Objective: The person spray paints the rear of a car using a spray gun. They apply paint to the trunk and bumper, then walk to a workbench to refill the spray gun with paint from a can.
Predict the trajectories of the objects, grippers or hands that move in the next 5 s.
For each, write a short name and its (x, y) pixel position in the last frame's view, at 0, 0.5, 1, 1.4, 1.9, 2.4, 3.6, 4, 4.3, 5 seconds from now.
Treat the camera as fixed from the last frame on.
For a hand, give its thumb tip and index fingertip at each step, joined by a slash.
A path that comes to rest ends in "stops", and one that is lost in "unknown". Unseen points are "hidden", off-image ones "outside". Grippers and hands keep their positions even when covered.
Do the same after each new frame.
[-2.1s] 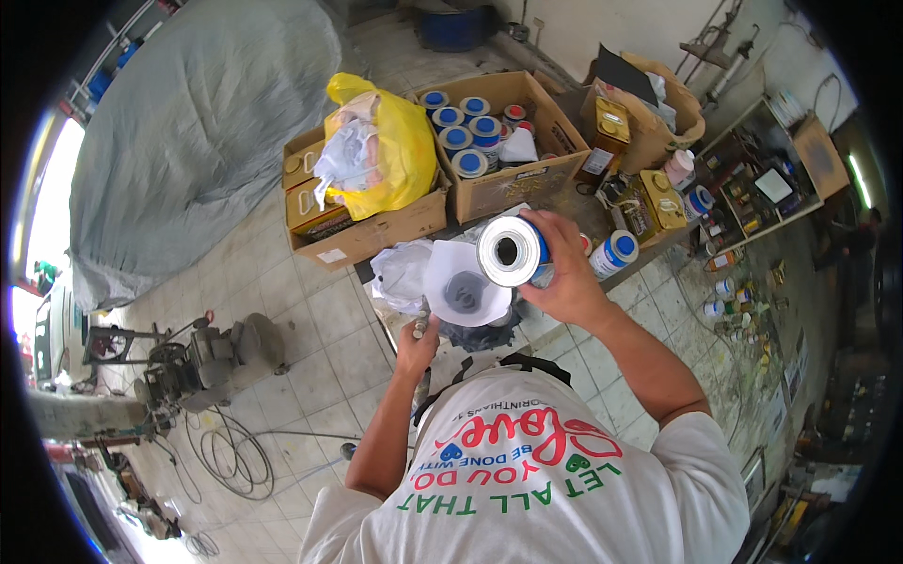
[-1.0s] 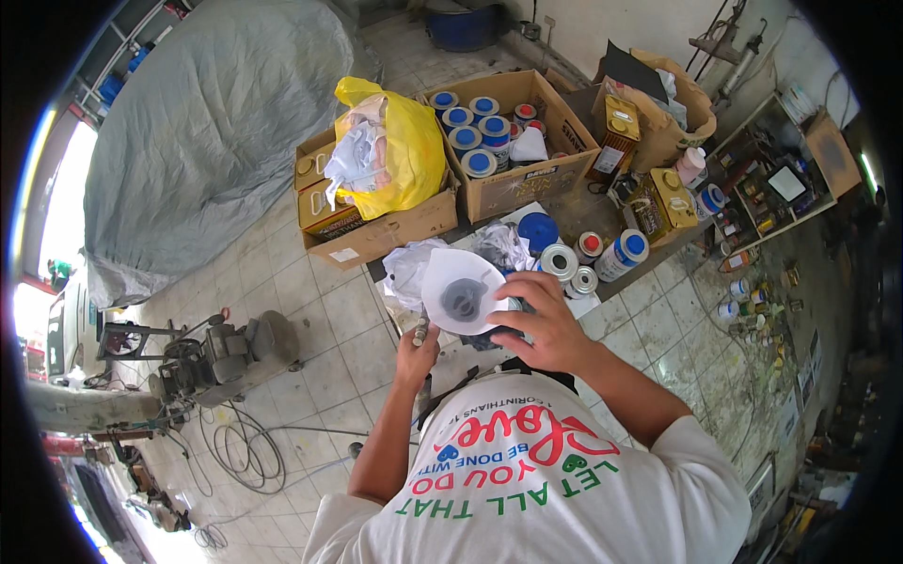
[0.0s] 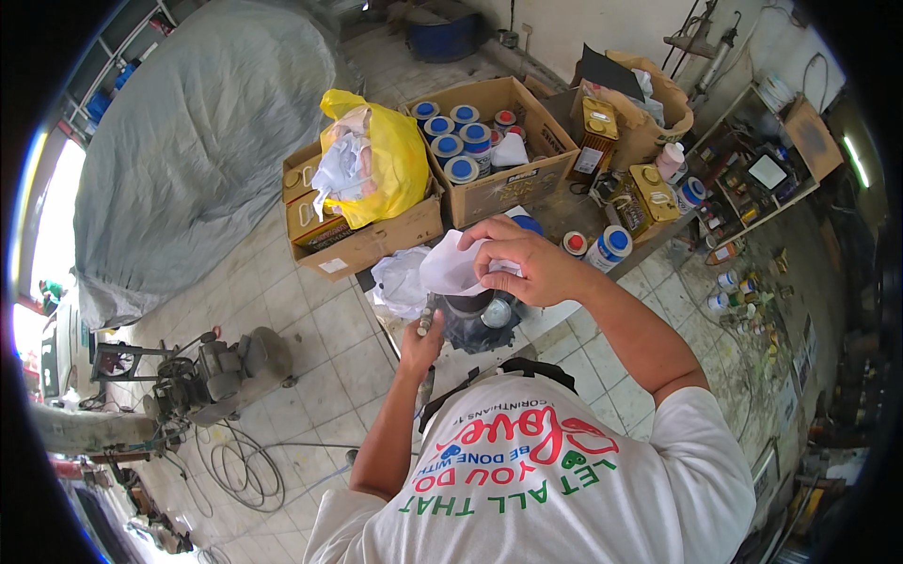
white paper cone strainer: (457, 266) (488, 236) (538, 194) (557, 178) (549, 191) (562, 200) (550, 244) stops
metal spray gun with cup: (442, 306) (463, 287) (498, 252) (506, 245) (496, 254) (474, 264) (409, 297) (399, 309) (406, 311) (420, 310)
round gray cup lid: (495, 313) (495, 313) (495, 313) (495, 313) (495, 313) (495, 313) hidden (477, 259) (426, 293) (433, 297)
blue air hose: hidden hidden hidden hidden hidden (336, 478) (314, 468) (313, 473) (317, 468) (324, 465)
left hand: (441, 311)/(437, 330) (463, 287)/(458, 310) (494, 260)/(489, 285) (502, 254)/(501, 277) (493, 264)/(488, 289) (471, 280)/(469, 303) (406, 314)/(408, 337) (399, 325)/(402, 349) (408, 325)/(408, 349) (419, 323)/(422, 343)
right hand: (487, 285)/(491, 279) (519, 265)/(524, 258) (572, 228)/(577, 219) (588, 212)/(592, 203) (575, 220)/(579, 212) (578, 223)/(583, 219) (492, 322)/(472, 304) (464, 286)/(485, 258) (429, 321)/(445, 288) (438, 332)/(453, 285)

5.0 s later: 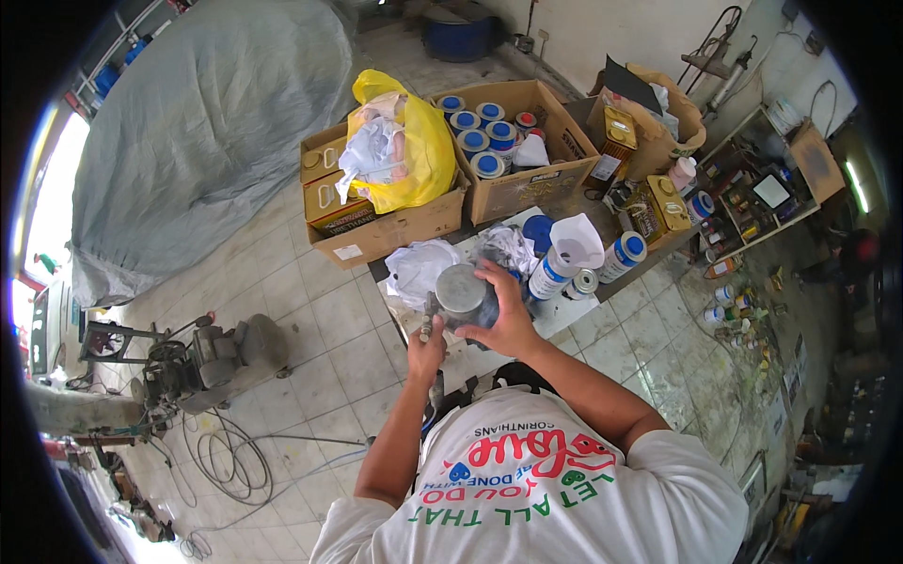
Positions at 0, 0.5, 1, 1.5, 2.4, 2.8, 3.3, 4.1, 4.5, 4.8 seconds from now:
metal spray gun with cup: (439, 302) (424, 266) (399, 257) (437, 240) (397, 274) (394, 269) (392, 273) (400, 275) stops
round gray cup lid: (460, 288) (443, 241) (405, 210) (437, 205) (389, 248) stops
blue air hose: (332, 461) (461, 397) (480, 367) (592, 327) (514, 371) (505, 372) (504, 374) (496, 384) (500, 368) (500, 368)
left hand: (438, 315)/(439, 336) (427, 283)/(436, 300) (405, 260)/(428, 280) (448, 247)/(469, 263) (402, 285)/(418, 292) (402, 278)/(417, 284) (414, 280)/(418, 288) (397, 389)/(397, 387) (505, 516)/(512, 516) (524, 515)/(535, 512)
right hand: (464, 323)/(483, 277) (477, 412)/(461, 388) (476, 420)/(458, 418) (581, 304)/(584, 312) (525, 370)/(522, 366) (542, 382)/(540, 377) (531, 379)/(530, 373) (497, 381)/(500, 383) (536, 417)/(531, 414) (521, 430)/(523, 426)

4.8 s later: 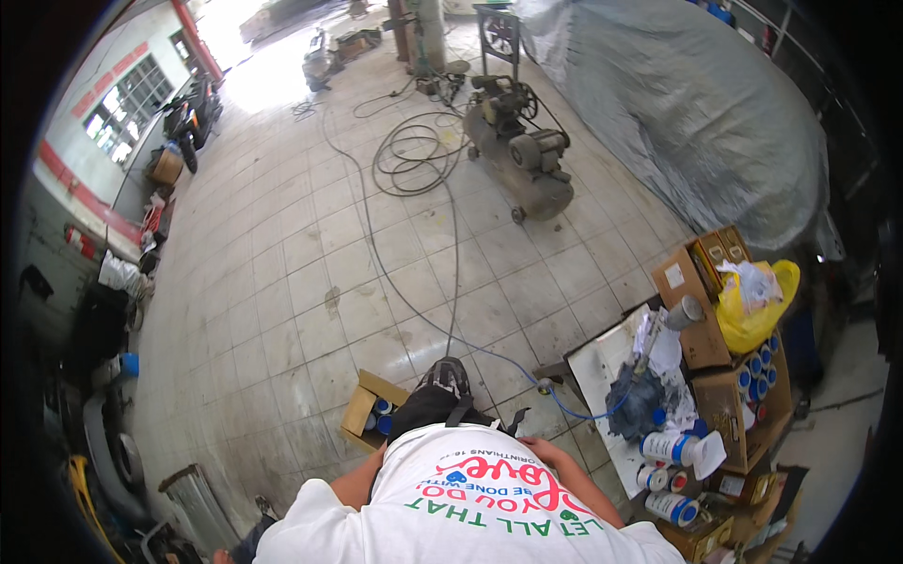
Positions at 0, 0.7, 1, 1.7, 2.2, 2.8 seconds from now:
left hand: (403, 441)/(399, 452) (351, 263)/(357, 273) (340, 218)/(341, 224) (308, 214)/(312, 223) (275, 210)/(276, 216) (275, 168)/(273, 176)
right hand: (513, 441)/(510, 443) (493, 343)/(499, 350) (451, 291)/(460, 295) (409, 149)/(417, 150) (333, 152)/(340, 154) (302, 75)/(302, 79)

